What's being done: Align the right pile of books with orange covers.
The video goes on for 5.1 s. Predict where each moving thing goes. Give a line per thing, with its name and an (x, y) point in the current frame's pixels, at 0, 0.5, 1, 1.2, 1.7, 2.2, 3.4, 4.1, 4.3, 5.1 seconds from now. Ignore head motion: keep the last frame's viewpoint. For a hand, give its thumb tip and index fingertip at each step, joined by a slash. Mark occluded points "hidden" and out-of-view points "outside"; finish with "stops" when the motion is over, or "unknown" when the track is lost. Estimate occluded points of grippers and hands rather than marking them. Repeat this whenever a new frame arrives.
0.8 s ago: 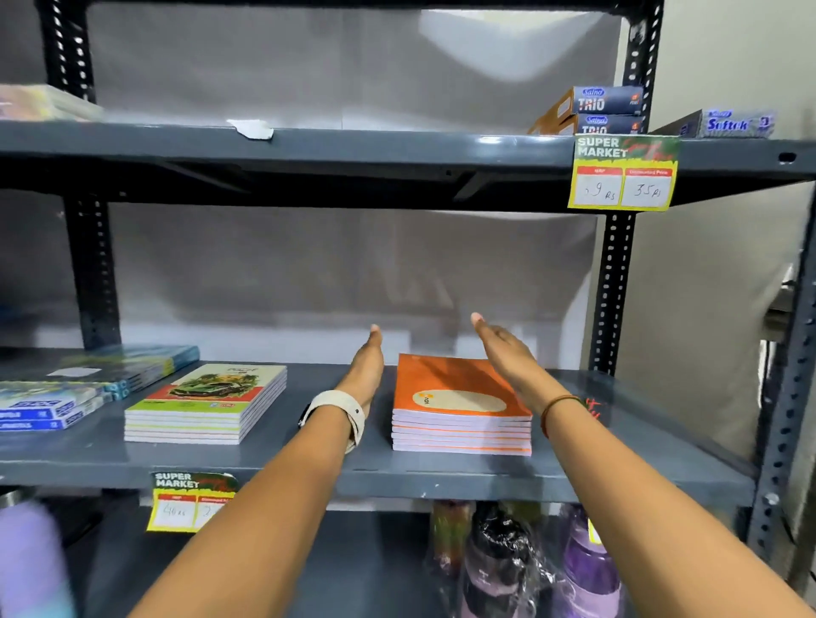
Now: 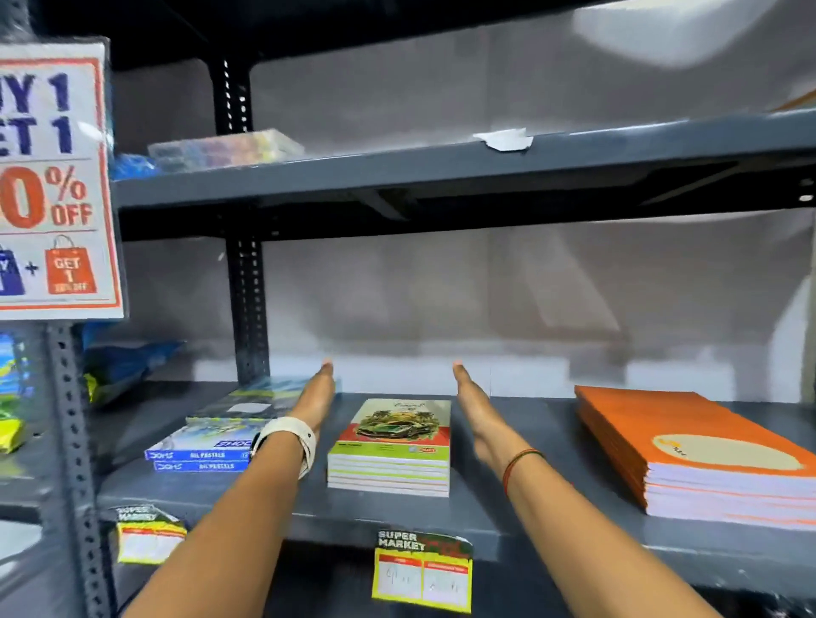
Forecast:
stack of orange notebooks: (701, 446) (701, 446) (701, 446) (701, 446) (701, 446) (701, 446) (703, 454) (646, 451) (623, 450) (621, 452)
stack of green car-cover notebooks: (395, 440) (391, 440) (437, 442) (464, 445) stops
left hand: (328, 359)/(325, 371) (340, 383)/(371, 408) (378, 385)/(418, 412) (401, 385)/(434, 415) (408, 338)/(409, 356) (575, 374)/(569, 393) (625, 424)/(623, 419) (573, 419)/(575, 413) (556, 418)/(560, 414) (560, 419)/(550, 415)
right hand: (456, 361)/(458, 379) (437, 380)/(424, 416) (475, 373)/(464, 409) (500, 376)/(502, 411) (536, 331)/(538, 346) (763, 329)/(748, 364) (734, 384)/(701, 423) (678, 384)/(645, 423) (660, 381)/(626, 419) (649, 384)/(627, 425)

